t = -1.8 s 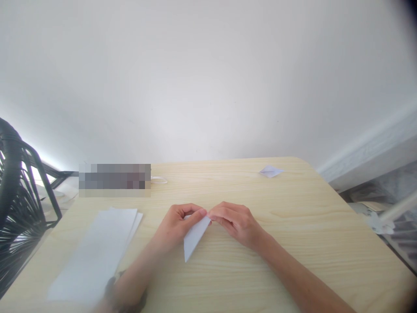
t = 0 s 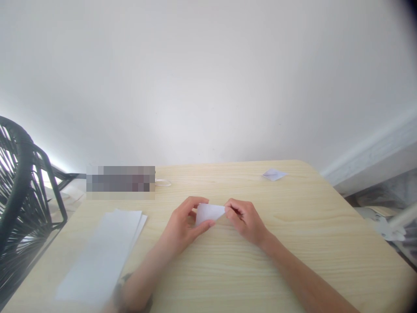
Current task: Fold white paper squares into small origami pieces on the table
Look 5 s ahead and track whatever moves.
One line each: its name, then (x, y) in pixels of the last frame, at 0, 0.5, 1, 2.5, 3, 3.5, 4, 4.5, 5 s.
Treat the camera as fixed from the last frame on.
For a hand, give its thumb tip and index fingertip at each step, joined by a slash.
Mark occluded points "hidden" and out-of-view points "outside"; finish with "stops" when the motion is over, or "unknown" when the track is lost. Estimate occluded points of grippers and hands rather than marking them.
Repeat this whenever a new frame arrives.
white folded paper boat: (208, 213) (213, 210) (217, 211) (211, 222) (211, 223) (210, 227) (215, 217) (217, 229) (214, 223)
left hand: (212, 220)/(210, 205) (210, 222)/(211, 201) (213, 224)/(214, 202) (207, 209)/(214, 208) (209, 212)/(216, 208) (211, 211)/(213, 224) (211, 214)/(218, 209) (215, 222)/(219, 228) (218, 227)/(219, 236)
right hand: (226, 210)/(230, 221) (221, 217)/(223, 222) (224, 217)/(223, 222) (226, 216)/(219, 218) (217, 214)/(220, 219) (218, 214)/(228, 226) (222, 208)/(230, 221) (220, 214)/(222, 222) (221, 212)/(218, 219)

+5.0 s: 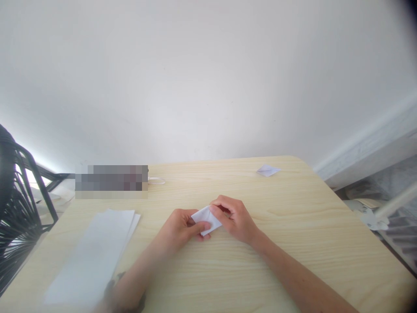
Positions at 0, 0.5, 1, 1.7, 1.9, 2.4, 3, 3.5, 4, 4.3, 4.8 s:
white folded paper boat: (207, 220) (210, 220) (211, 218) (204, 204) (205, 205) (204, 207) (204, 210) (203, 212) (205, 212) (205, 218) (202, 222)
left hand: (211, 224)/(212, 233) (212, 225)/(214, 237) (206, 210)/(212, 219) (200, 212)/(203, 200) (202, 215)/(204, 201) (203, 215)/(210, 206) (201, 207)/(203, 203) (199, 205)/(198, 197) (201, 204)/(208, 202) (200, 206)/(207, 206) (202, 209)/(204, 204)
right hand: (214, 209)/(212, 216) (214, 205)/(214, 215) (215, 204)/(213, 211) (219, 208)/(213, 203) (219, 209)/(215, 203) (216, 209)/(213, 207) (216, 205)/(216, 206) (213, 207)/(212, 203) (213, 207)/(217, 220) (213, 211)/(222, 226) (211, 214)/(216, 226)

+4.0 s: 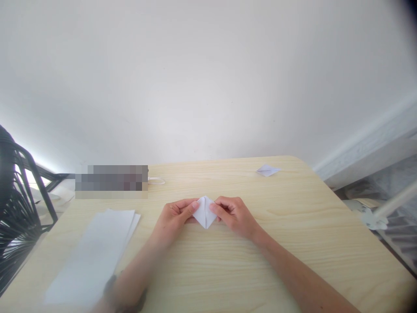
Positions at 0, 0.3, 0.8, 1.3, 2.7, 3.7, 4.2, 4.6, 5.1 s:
white folded paper boat: (205, 212) (205, 218) (201, 222) (201, 218) (204, 209) (204, 204) (202, 201) (200, 206) (201, 209)
left hand: (200, 204)/(208, 202) (200, 206)/(207, 206) (202, 208)/(204, 204) (205, 213)/(205, 206) (200, 210)/(201, 213) (199, 209)/(203, 206) (201, 210)/(199, 210) (202, 211)/(202, 201) (201, 214)/(205, 209)
right hand: (213, 207)/(217, 220) (213, 211)/(222, 225) (210, 214)/(216, 226) (211, 210)/(211, 214) (212, 209)/(209, 209) (215, 209)/(209, 205) (214, 207)/(212, 207) (212, 208)/(211, 204) (208, 210)/(212, 222)

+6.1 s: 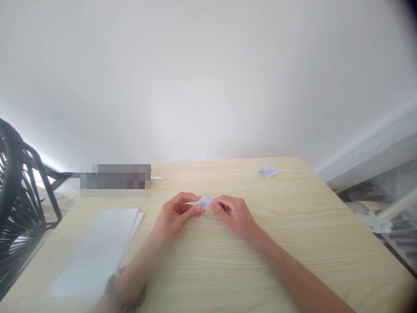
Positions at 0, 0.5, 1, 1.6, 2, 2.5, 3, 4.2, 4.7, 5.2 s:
white folded paper boat: (204, 203) (206, 207) (207, 209) (207, 206) (206, 205) (210, 204) (208, 216) (205, 212) stops
left hand: (201, 209)/(200, 202) (201, 206)/(202, 196) (208, 217)/(209, 203) (208, 213)/(209, 200) (209, 213)/(208, 199) (208, 213)/(208, 195) (211, 211)/(216, 204) (205, 209)/(207, 205) stops
right hand: (212, 206)/(212, 211) (215, 207)/(212, 203) (211, 214)/(209, 204) (214, 210)/(209, 200) (214, 210)/(209, 199) (213, 210)/(211, 204) (210, 213)/(216, 219) (212, 209)/(209, 209) (215, 205)/(213, 208) (216, 204)/(213, 207)

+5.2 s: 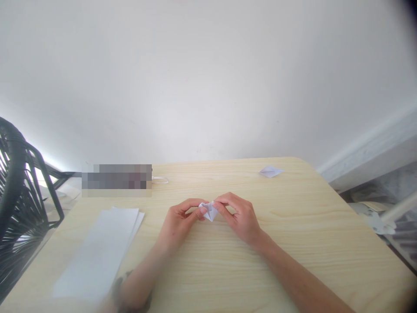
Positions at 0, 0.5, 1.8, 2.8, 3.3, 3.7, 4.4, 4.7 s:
white folded paper boat: (209, 211) (207, 196) (205, 209) (208, 209) (207, 206) (208, 208) (210, 212) (210, 208)
left hand: (206, 209)/(208, 204) (190, 196)/(190, 199) (205, 212)/(200, 210) (200, 208)/(205, 202) (199, 212)/(204, 209) (198, 214)/(206, 214) (206, 217)/(208, 212) (203, 214)/(207, 206)
right hand: (218, 205)/(215, 208) (225, 197)/(221, 196) (213, 211)/(214, 209) (218, 204)/(214, 207) (220, 210)/(212, 208) (219, 210)/(213, 208) (213, 214)/(209, 211) (218, 213)/(213, 204)

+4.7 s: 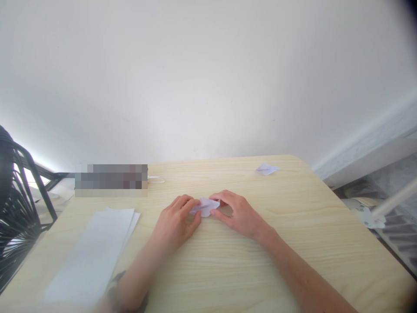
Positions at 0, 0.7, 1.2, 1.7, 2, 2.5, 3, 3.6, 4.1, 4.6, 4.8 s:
white folded paper boat: (206, 207) (207, 204) (261, 182) (273, 182) stops
flat white paper sheet: (93, 254) (93, 254) (93, 254) (93, 254) (93, 254) (93, 254) (93, 254) (86, 251) (90, 253) (79, 279) (72, 272)
left hand: (199, 213)/(203, 205) (195, 209)/(196, 208) (200, 209)/(204, 207) (200, 209)/(204, 207) (200, 210)/(204, 207) (177, 226)/(179, 210) unknown
right hand: (214, 212)/(209, 203) (218, 201)/(214, 199) (275, 179)/(269, 179) (286, 178)/(282, 176) (275, 176)/(273, 173) (207, 213)/(204, 205) (194, 221)/(195, 200) (195, 220)/(195, 200) stops

